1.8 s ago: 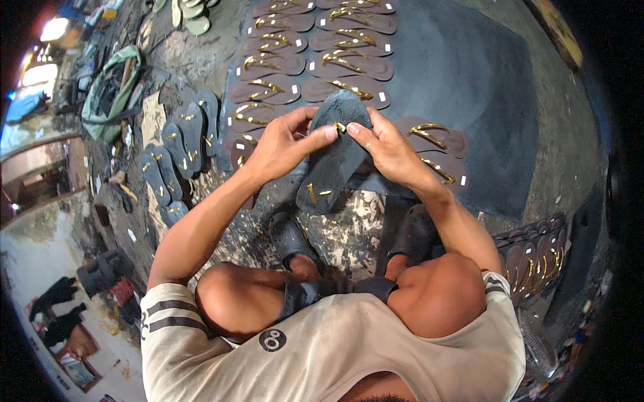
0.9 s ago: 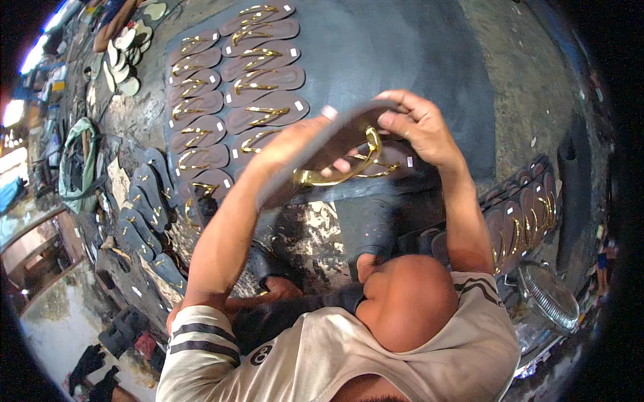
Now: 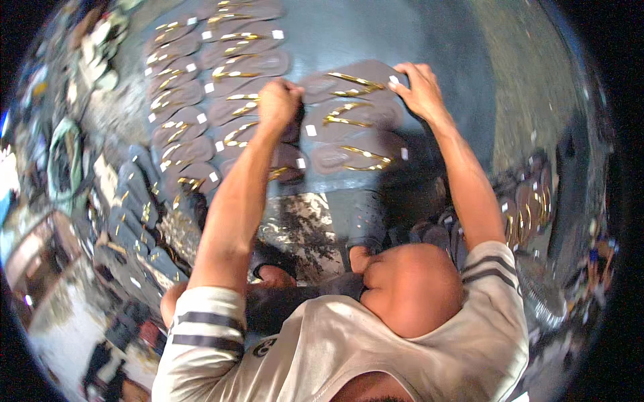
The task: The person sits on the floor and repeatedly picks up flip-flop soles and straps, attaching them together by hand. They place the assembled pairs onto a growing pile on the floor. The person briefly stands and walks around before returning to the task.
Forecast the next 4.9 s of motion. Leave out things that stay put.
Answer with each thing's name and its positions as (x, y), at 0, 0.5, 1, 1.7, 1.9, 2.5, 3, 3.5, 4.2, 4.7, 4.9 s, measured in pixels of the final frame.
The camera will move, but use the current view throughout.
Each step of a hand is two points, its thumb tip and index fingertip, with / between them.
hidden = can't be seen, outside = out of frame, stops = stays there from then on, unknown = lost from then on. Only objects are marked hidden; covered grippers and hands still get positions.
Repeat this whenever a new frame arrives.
brown flip-flop with gold straps: hidden (167, 180) (285, 154) (292, 84) (320, 59) (352, 48) stops
brown flip-flop with gold straps: hidden hidden hidden hidden hidden hidden hidden (141, 181) (144, 178) (338, 20) (347, 19)
left hand: (301, 91)/(294, 93) (177, 181)/(167, 180) (263, 134)/(262, 112) (285, 117)/(295, 116) (274, 66)/(306, 66) (299, 60)/(293, 55) (325, 69)/(310, 56) (151, 174)/(131, 173) (135, 199)/(144, 178) (282, 27)/(280, 29) (298, 26)/(292, 29)
right hand: (395, 85)/(401, 65) (389, 73)/(392, 60) (289, 130)/(286, 113) (307, 150)/(310, 86) (355, 92)/(354, 58) (390, 43)/(397, 31) (373, 30)/(384, 9) (420, 77)/(430, 62) (170, 146)/(148, 101) (388, 24)/(393, 11) (385, 20)/(389, 10)

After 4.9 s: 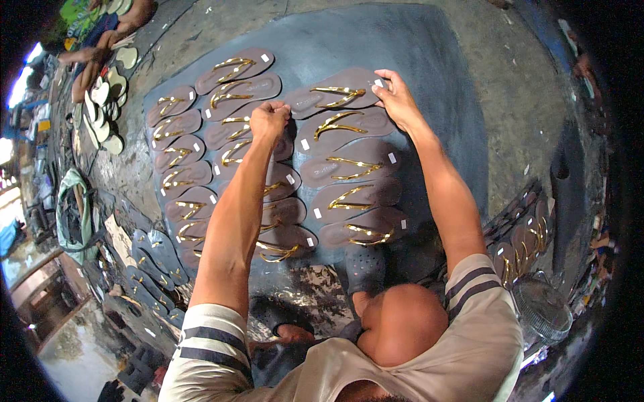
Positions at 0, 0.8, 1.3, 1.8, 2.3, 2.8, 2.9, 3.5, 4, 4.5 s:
brown flip-flop with gold straps: hidden hidden (159, 285) (142, 266) (216, 235) (332, 66) (327, 60) (327, 67) stops
brown flip-flop with gold straps: hidden hidden hidden hidden hidden hidden hidden hidden (152, 258) (198, 219)
left hand: (289, 106)/(284, 108) (184, 183)/(174, 172) (177, 270)/(160, 277) (173, 290)/(144, 286) (188, 209)/(196, 192) (268, 84)/(269, 79) (280, 81)/(275, 74) (285, 92)/(280, 95) (170, 239)/(144, 238) (184, 241)/(184, 232)
right hand: (372, 88)/(374, 74) (393, 99)/(394, 85) (359, 129)/(358, 103) (197, 238)/(189, 213) (218, 221)/(215, 185) (368, 65)/(377, 47) (364, 52)/(374, 39) (348, 64)/(353, 38) (388, 90)/(393, 76) (267, 161)/(263, 135)

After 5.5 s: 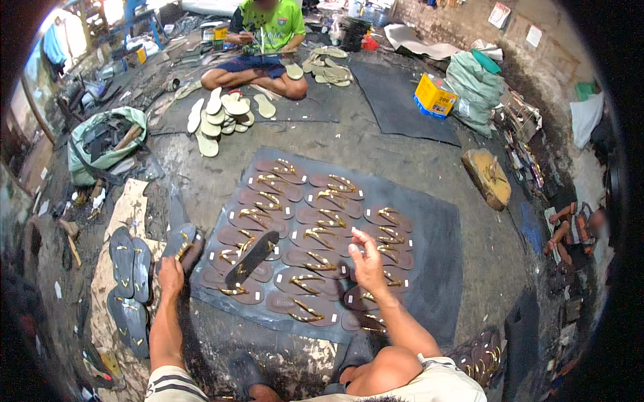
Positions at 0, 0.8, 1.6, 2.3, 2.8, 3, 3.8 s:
brown flip-flop with gold straps: (178, 247) (352, 251) (393, 230) (403, 194) (409, 197) (399, 195) (371, 205)
left hand: (177, 261)/(172, 260) (334, 232)/(330, 230) (342, 257)/(334, 241) (364, 191)/(361, 186) (369, 200)/(370, 193) (373, 202)/(373, 197) (206, 252)/(198, 247)
right hand: (353, 248)/(355, 234) (355, 239)/(350, 230) (396, 231)/(392, 217) (413, 207)/(417, 199) (410, 213)/(411, 205) (407, 210)/(409, 211) (414, 282)/(418, 279)

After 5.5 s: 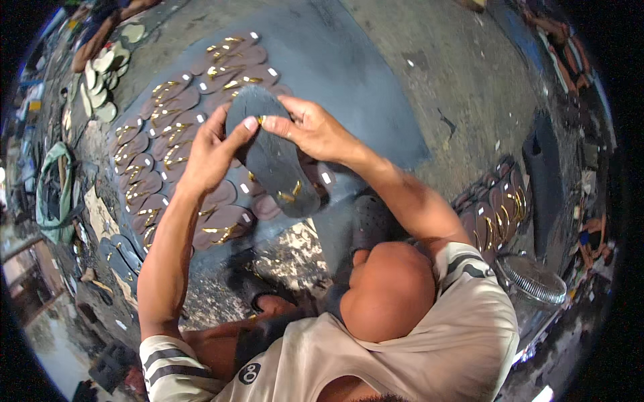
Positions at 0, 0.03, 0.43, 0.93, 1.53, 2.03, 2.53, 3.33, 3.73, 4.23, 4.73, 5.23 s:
brown flip-flop with gold straps: (272, 151) (280, 146) (375, 117) (379, 151) (373, 151) stops
brown flip-flop with gold straps: hidden hidden hidden hidden hidden hidden (167, 296) (359, 119) (359, 127) (363, 122) stops
left hand: (253, 119)/(252, 109) (254, 109)/(252, 103) (314, 106)/(317, 117) (335, 174)/(328, 175) (367, 174)/(363, 136) (144, 205)/(134, 200) (175, 302)/(175, 308) (318, 130)/(310, 128) (323, 139)/(312, 142) (343, 146)/(334, 128) (150, 252)/(145, 258) (138, 261)/(126, 274)
right hand: (267, 124)/(257, 112) (281, 122)/(272, 104) (411, 132)/(408, 105) (406, 141)/(404, 130) (391, 107)/(401, 89) (425, 130)/(438, 114) (411, 88)/(422, 66) (395, 109)/(395, 97) (392, 119)/(391, 103) (389, 123)/(392, 101) (432, 124)/(435, 110) (397, 84)/(396, 65)

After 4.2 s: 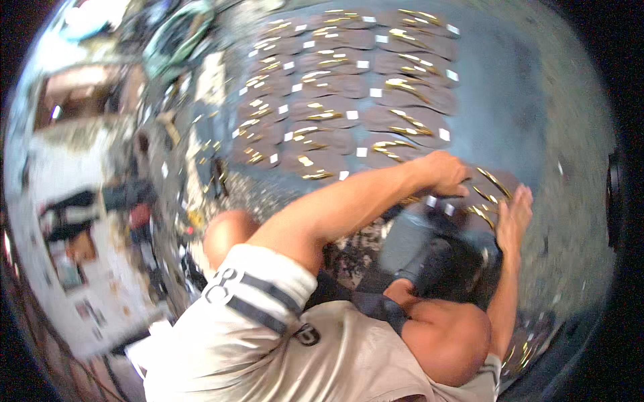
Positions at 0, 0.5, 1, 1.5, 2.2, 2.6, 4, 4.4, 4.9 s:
brown flip-flop with gold straps: hidden (208, 185) (208, 185) (191, 177) (194, 89) (379, 125) (494, 151) stops
left hand: (460, 191)/(463, 169) (233, 147)/(226, 149) (218, 147)/(199, 150) (200, 183)/(189, 191) (194, 97)/(193, 98) (359, 131)/(367, 92) (454, 143)/(454, 129) (458, 142)/(467, 116) (204, 166)/(187, 167)
right hand: (505, 201)/(521, 184) (533, 232)/(544, 223) (537, 182)/(547, 163) (537, 198)/(549, 182) (540, 182)/(550, 161) (413, 99)/(409, 92) (518, 162)/(530, 147) (516, 132)/(525, 118) (559, 174)/(559, 167)

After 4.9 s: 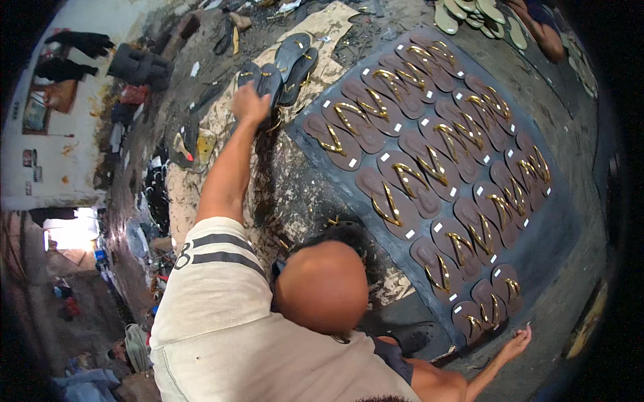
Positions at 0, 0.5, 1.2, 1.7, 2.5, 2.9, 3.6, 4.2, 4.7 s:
brown flip-flop with gold straps: (267, 88) (261, 85) (493, 262) (534, 269) (527, 293) (524, 270) stops
brown flip-flop with gold straps: hidden (285, 104) (446, 181) (443, 188) (438, 201) stops
left hand: (270, 96)/(250, 82) (249, 106)/(249, 104) (436, 181)/(442, 144) (560, 242)/(553, 238) (535, 268)/(521, 277) (513, 244)/(509, 229) (512, 246)/(515, 230) (413, 117)/(412, 108) (269, 127)/(258, 124)
right hand: (526, 329)/(528, 325) (561, 223)/(563, 208) (505, 266)/(513, 255) (529, 296)/(527, 281) (533, 316)/(537, 306) (531, 289)/(536, 284) (520, 300)/(527, 298) (527, 276)/(534, 266) (559, 295)/(559, 286)

